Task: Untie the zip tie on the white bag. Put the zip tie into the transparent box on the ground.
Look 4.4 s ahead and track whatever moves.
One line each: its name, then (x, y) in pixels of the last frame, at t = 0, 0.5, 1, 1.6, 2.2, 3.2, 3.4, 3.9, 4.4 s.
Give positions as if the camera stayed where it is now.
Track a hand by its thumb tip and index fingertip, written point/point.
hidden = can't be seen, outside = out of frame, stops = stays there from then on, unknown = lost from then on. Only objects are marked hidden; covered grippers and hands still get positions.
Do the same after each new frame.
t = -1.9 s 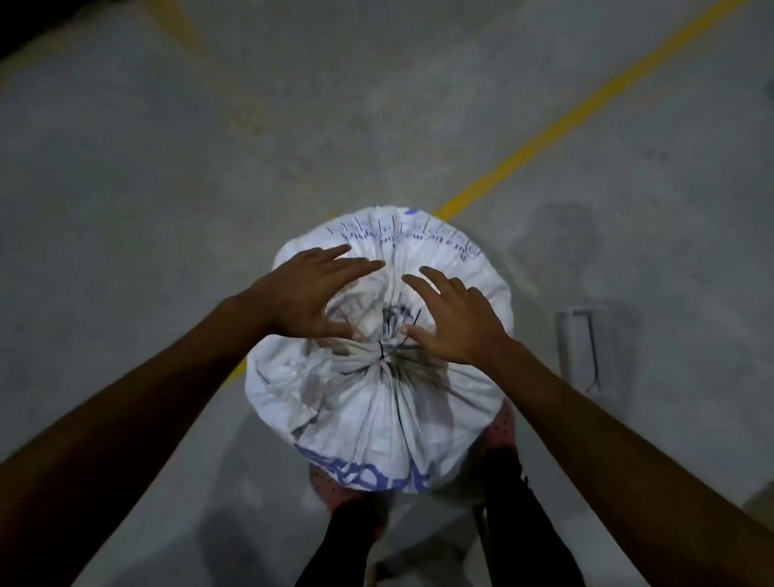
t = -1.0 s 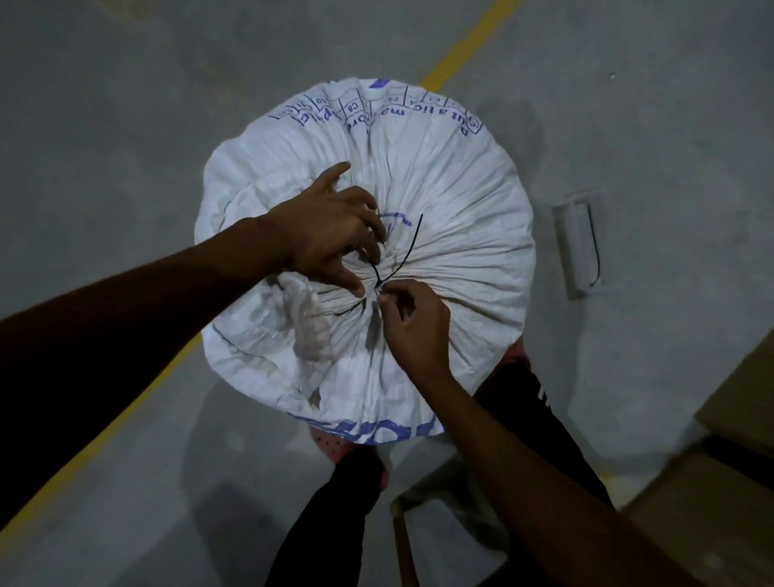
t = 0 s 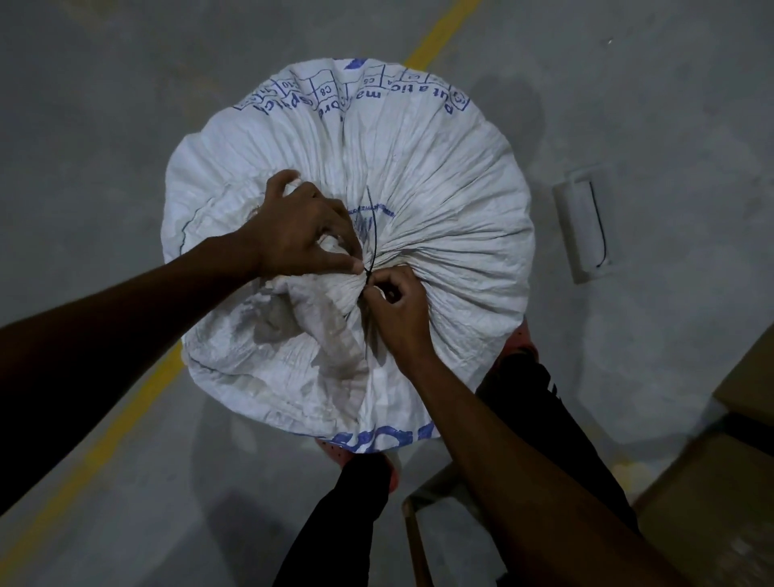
black zip tie: (369, 269) (376, 269) (375, 267) (404, 225) (445, 209) (598, 109) (695, 94) (707, 116) (596, 199)
left hand: (364, 264)/(358, 253) (373, 268)/(367, 260) (374, 268)/(365, 258) (401, 222)/(389, 218) (437, 200)/(431, 199) (511, 130)/(506, 138) (610, 122)/(597, 127) (688, 159)/(671, 163) (582, 217)/(573, 218)
right hand: (367, 291)/(366, 288) (382, 305)/(383, 302) (386, 301)/(391, 300) (451, 271)/(448, 273) (452, 215)/(454, 214) (627, 194)/(621, 180) (694, 161)/(673, 181) (716, 162)/(706, 167) (600, 229)/(601, 229)

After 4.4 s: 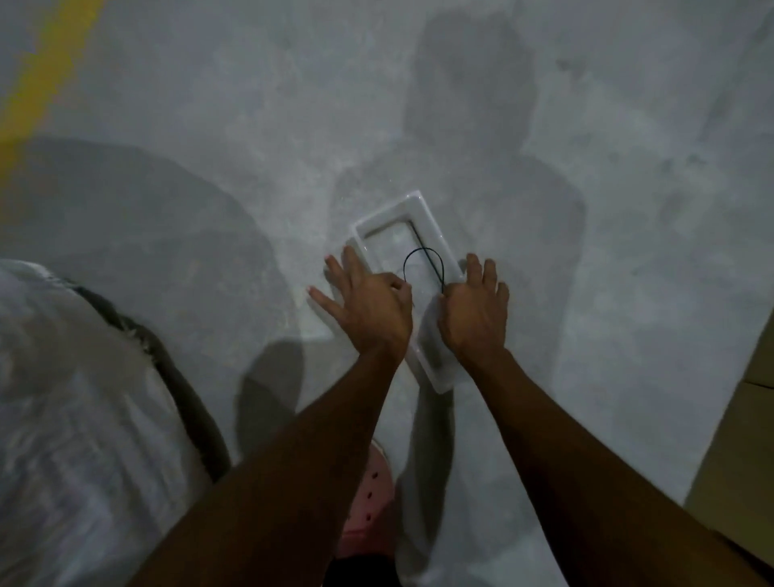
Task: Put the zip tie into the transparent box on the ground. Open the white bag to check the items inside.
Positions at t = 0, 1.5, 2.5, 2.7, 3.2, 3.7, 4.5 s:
black zip tie: (423, 248) (460, 270) hidden hidden hidden hidden hidden
left hand: (405, 286)/(394, 289) (410, 298)/(387, 177) unknown
right hand: (441, 298)/(449, 294) (418, 329)/(486, 225) unknown

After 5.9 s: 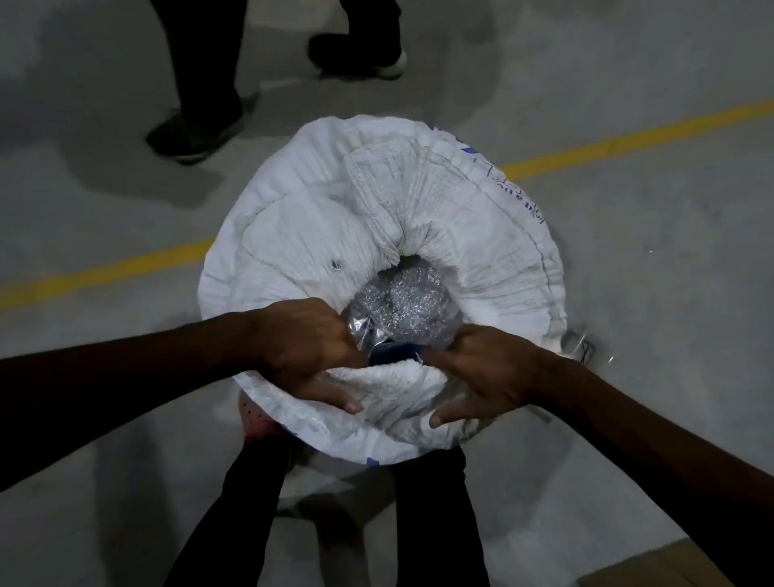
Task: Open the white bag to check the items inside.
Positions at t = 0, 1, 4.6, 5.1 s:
white woven sack with blue print: (383, 290) (390, 282) (373, 282) (380, 261)
left hand: (362, 403)/(349, 365) (359, 239)/(337, 200) (357, 344)/(372, 327) (361, 218)/(365, 120)
right hand: (427, 416)/(421, 361) (432, 408)/(425, 369) (409, 375)/(397, 329) (456, 223)/(448, 135)

